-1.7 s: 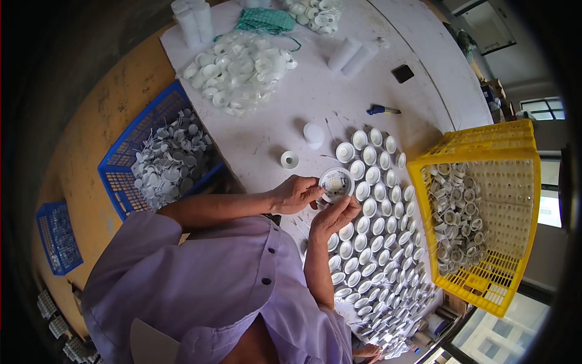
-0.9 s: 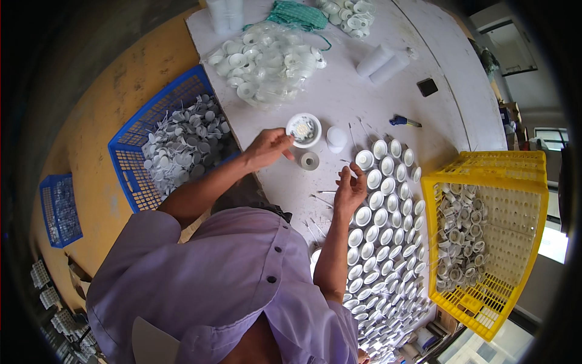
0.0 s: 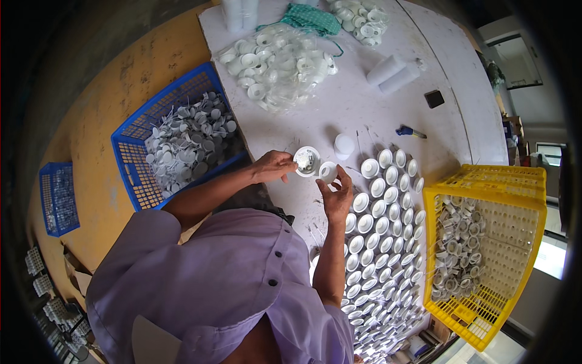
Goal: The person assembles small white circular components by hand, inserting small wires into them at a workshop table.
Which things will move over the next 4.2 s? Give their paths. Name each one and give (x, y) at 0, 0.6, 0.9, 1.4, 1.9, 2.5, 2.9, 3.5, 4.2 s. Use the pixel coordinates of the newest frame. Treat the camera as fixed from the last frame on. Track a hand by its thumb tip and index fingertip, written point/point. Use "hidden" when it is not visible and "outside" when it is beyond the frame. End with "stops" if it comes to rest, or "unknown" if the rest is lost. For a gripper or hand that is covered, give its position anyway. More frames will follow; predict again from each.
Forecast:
white round lamp housing with wire: (306, 161) (318, 172) (325, 184) (330, 190) (338, 197) (345, 202) (342, 203) (365, 195) (352, 186)
white reflector cone: (328, 172) (319, 177) (324, 182) (329, 190) (336, 196) (344, 200) (341, 202) (364, 195) (351, 186)
left hand: (297, 165)/(298, 167) (305, 179)/(306, 181) (312, 183)/(313, 185) (320, 189)/(317, 188) (327, 192)/(321, 195) (334, 198)/(328, 200) (331, 199)/(326, 199) (322, 182)/(323, 174) (300, 208)/(298, 201)
right hand: (319, 182)/(339, 167) (309, 189)/(335, 166) (332, 187)/(334, 177) (334, 192)/(337, 185) (341, 201)/(344, 196) (343, 208)/(358, 202) (328, 212)/(357, 195) (352, 200)/(373, 188) (347, 196)/(354, 178)

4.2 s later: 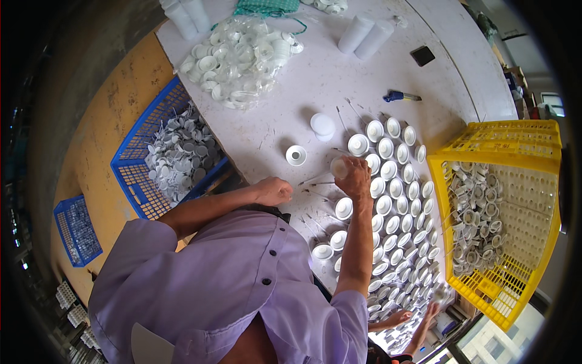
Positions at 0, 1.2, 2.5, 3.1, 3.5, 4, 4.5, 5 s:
white round lamp housing with wire: hidden hidden (346, 185) (330, 189) (302, 182) (295, 181) (276, 162) (268, 157)
left hand: (289, 200)/(288, 193) (285, 189)/(284, 188) (339, 198)/(345, 200) (320, 196)/(328, 192) (291, 187)/(300, 186) (287, 184)/(293, 182) (269, 169)/(277, 162) (263, 164)/(268, 161)
right hand: (340, 178)/(344, 157) (465, 169)/(465, 170) (321, 235)/(328, 229) (331, 202)/(346, 189) (301, 197)/(314, 182) (295, 192)/(305, 179) (297, 171)/(306, 162) (295, 160)/(308, 146)

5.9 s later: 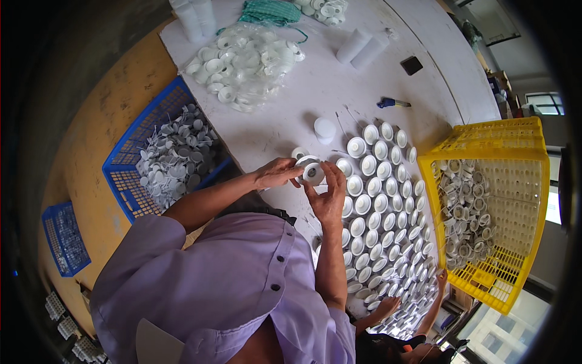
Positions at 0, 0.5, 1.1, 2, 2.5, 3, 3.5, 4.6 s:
white round lamp housing with wire: (308, 169) (311, 176) (312, 182) (307, 193) (326, 195) (335, 191) stops
white reflector cone: (313, 173) (310, 175) (312, 182) (307, 192) (325, 195) (334, 191) (338, 189) (338, 189)
left hand: (304, 170)/(306, 172) (307, 181)/(312, 175) (307, 186)/(312, 181) (301, 194)/(300, 195) (317, 197)/(313, 197) (303, 202)/(303, 194) (294, 198)/(292, 191) (305, 187)/(305, 187)
right hand: (307, 185)/(323, 164) (310, 189)/(332, 169) (320, 187)/(324, 183) (312, 198)/(315, 198) (315, 204)/(335, 186) (328, 201)/(341, 182) (355, 194)/(368, 185) (452, 191)/(448, 193)

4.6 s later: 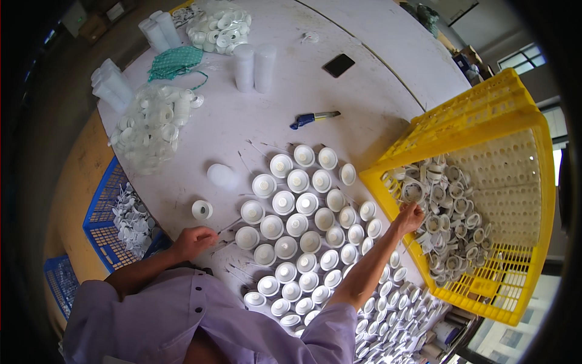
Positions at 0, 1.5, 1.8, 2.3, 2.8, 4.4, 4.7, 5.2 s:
white round lamp housing with wire: hidden (220, 278) (228, 278) (220, 276) (216, 278) (180, 221) (186, 222) (196, 229)
white reflector cone: (202, 210) (202, 210) (202, 210) (202, 210) (202, 210) (209, 207) (184, 227) (193, 228)
left hand: (211, 240)/(214, 239) (218, 262)/(224, 256) (219, 266)/(230, 259) (215, 266)/(228, 260) (202, 288)/(215, 275) (174, 229)/(180, 228) (179, 231)/(186, 229) (188, 234)/(196, 229)
right hand: (415, 202)/(411, 205) (231, 279)/(231, 278) (238, 279)/(238, 282) (229, 276)/(228, 275) (226, 267)/(228, 263) (208, 215)/(220, 202) (186, 236)/(195, 216) (200, 233)/(214, 218)

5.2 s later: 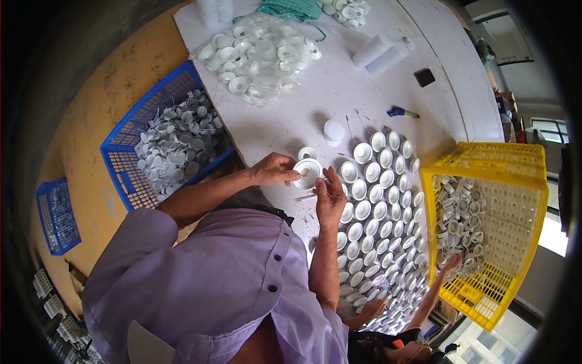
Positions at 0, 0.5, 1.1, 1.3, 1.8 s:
white round lamp housing with wire: (307, 174) (316, 177) (316, 180) (317, 182) (321, 183)
white reflector cone: (307, 173) (317, 177) (318, 181) (318, 182) (323, 184)
left hand: (299, 177)/(300, 174) (310, 178)/(309, 175) (309, 177)/(306, 179) (311, 181)/(307, 183) (313, 180)/(310, 181)
right hand: (317, 179)/(329, 169) (325, 182)/(326, 177) (324, 184)/(328, 184) (325, 186)/(330, 186) (311, 197)/(335, 173)

